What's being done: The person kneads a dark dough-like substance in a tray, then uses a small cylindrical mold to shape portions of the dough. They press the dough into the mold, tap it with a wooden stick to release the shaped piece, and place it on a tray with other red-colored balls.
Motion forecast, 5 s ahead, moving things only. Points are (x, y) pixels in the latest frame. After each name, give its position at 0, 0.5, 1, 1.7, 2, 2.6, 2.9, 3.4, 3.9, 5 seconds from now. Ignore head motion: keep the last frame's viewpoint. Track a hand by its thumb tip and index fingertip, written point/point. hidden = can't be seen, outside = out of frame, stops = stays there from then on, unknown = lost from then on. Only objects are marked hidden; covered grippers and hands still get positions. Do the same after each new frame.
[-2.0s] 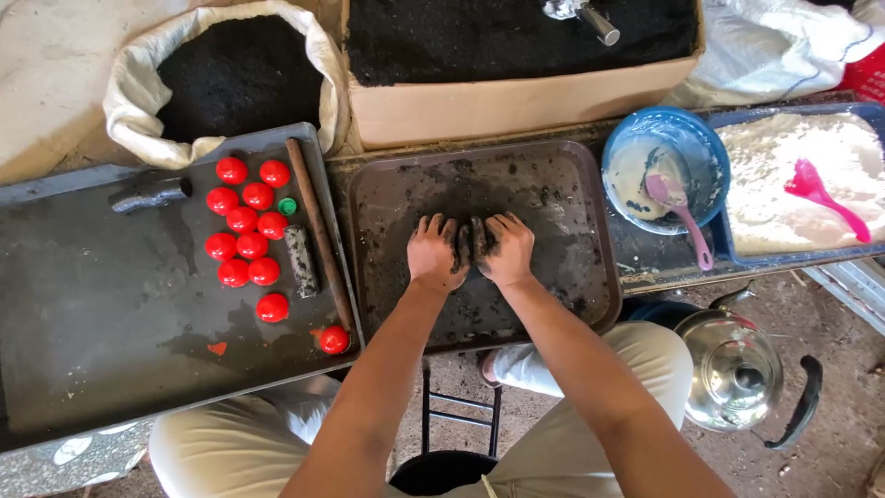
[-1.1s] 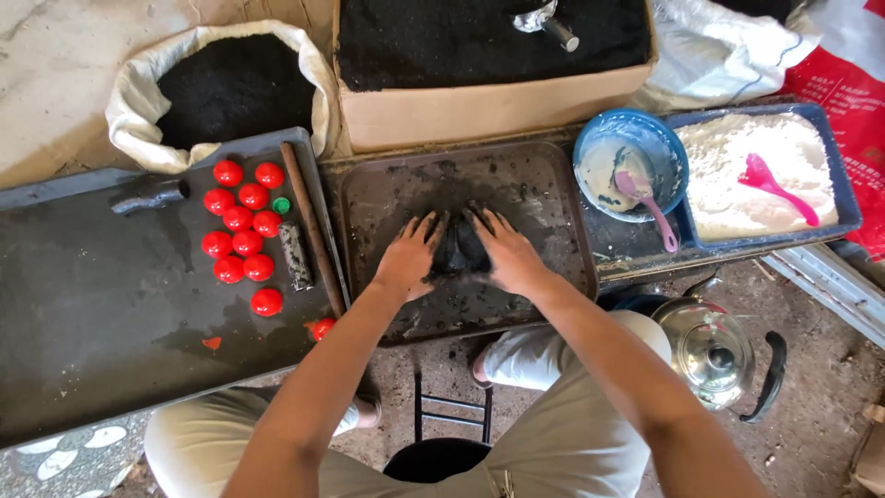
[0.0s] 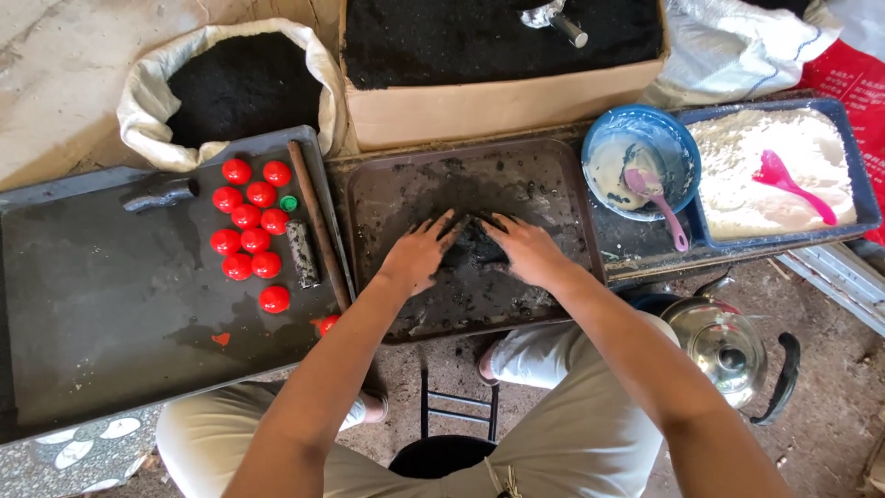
large lump of black dough: (469, 243) (468, 242) (463, 238) (455, 241) (442, 243) (452, 248) (447, 244) stops
small cylindrical metal mold: (303, 255) (303, 255) (303, 255) (303, 255) (303, 255) (296, 244) (292, 235) (401, 271) (431, 273) (419, 278)
small portion of black dough: hidden hidden hidden hidden hidden hidden hidden (488, 257) (486, 249) (510, 240)
left hand: (435, 279)/(457, 230) (446, 253)/(446, 226) (447, 260)/(433, 223) (432, 266)/(424, 232) (362, 267)/(352, 248) (303, 262)/(293, 264) (305, 254)/(289, 257) (418, 279)/(396, 265) (444, 288)/(418, 269) (433, 288)/(410, 267)
right hand: (511, 267)/(488, 223) (494, 254)/(489, 231) (501, 267)/(489, 221) (468, 244)/(476, 222) (428, 257)/(430, 231) (398, 260)/(407, 239) (413, 252)/(419, 240) (483, 283)/(487, 236) (485, 274)/(490, 235) (502, 235)/(503, 240)

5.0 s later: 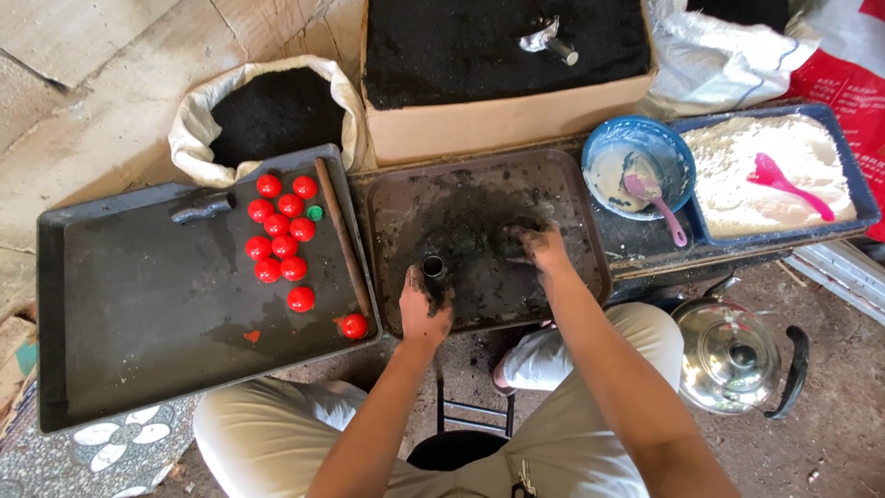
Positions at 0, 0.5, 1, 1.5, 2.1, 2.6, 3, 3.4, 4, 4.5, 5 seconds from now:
small cylindrical metal mold: (433, 275) (446, 285) (454, 287) (456, 284) stops
small portion of black dough: (517, 241) (518, 221) (507, 210) (502, 204) (511, 195) (510, 218) (496, 220) (504, 231) (488, 230) (504, 242) (493, 235)
left hand: (446, 285)/(425, 267) (451, 288)/(447, 279) (457, 292)/(449, 265) (460, 287)/(458, 267) (466, 289)/(459, 264) (466, 290)/(458, 262) (466, 293)/(455, 264) (464, 288)/(456, 267) stops
right hand: (510, 236)/(511, 242) (515, 204)/(507, 210) (476, 217)/(494, 201) (482, 215)/(489, 199) (491, 195)/(488, 190) (473, 211)/(497, 203) (478, 220)/(494, 229) (492, 214)/(499, 209) (462, 224)/(479, 230) (492, 220)/(488, 218) (489, 214)/(486, 219)

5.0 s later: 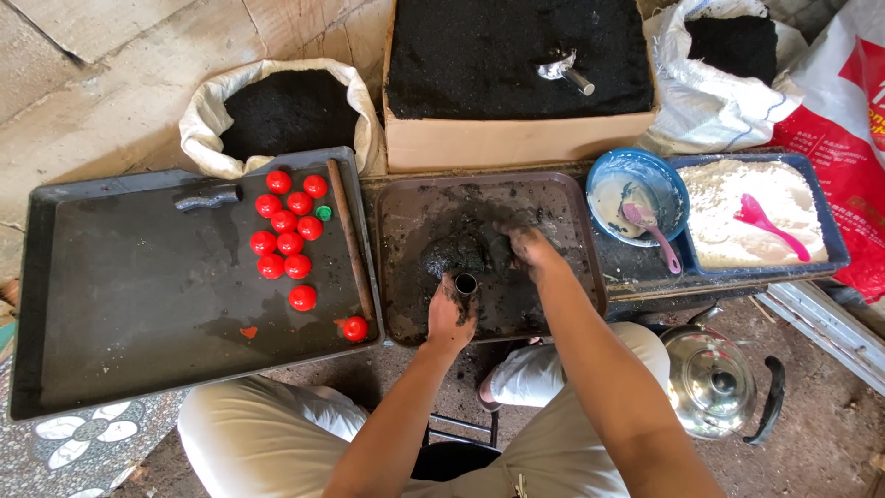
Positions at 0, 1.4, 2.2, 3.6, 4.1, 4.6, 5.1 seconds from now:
small portion of black dough: (501, 249) (517, 259) (491, 251) (475, 268) stops
right hand: (499, 228)/(494, 233) (514, 231)/(511, 236) (513, 208)/(480, 237) (459, 256)/(457, 239) (473, 244)/(476, 275) (495, 295)/(470, 251) (497, 275)/(487, 268)

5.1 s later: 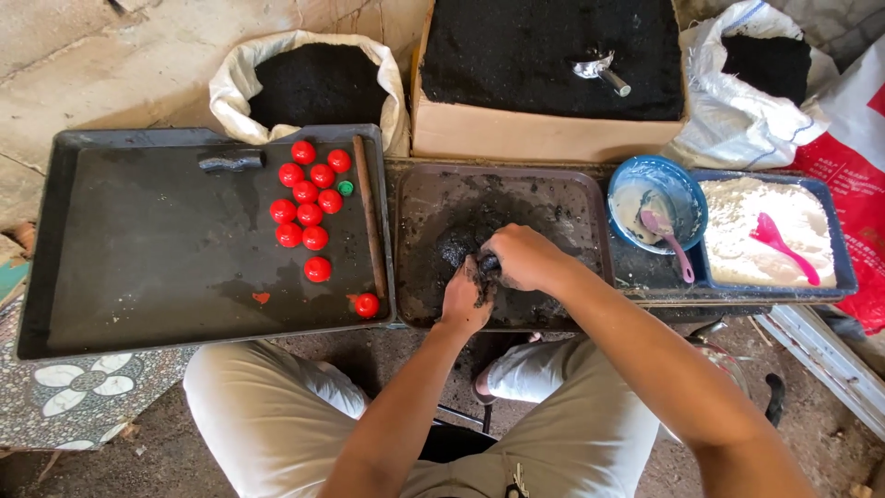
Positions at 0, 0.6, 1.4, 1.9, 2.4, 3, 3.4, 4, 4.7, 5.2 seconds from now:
right hand: (514, 265)/(504, 257) (499, 280)/(494, 265) (519, 267)/(509, 260) (517, 274)/(503, 260) (505, 266)/(508, 268) (490, 265)/(494, 260) (496, 265)/(498, 258) (495, 272)/(494, 264) (495, 267)/(492, 264) (485, 265)/(485, 258)

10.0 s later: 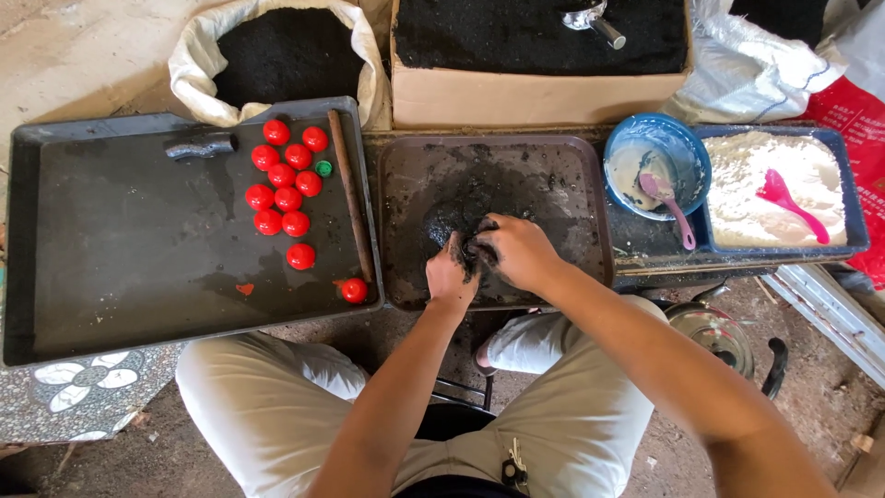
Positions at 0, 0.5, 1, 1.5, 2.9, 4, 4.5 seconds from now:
right hand: (484, 246)/(486, 250) (516, 270)/(483, 252) (482, 254)/(483, 250) (490, 280)/(476, 260) (508, 224)/(501, 221) (476, 235)/(470, 222) (484, 263)/(473, 238)

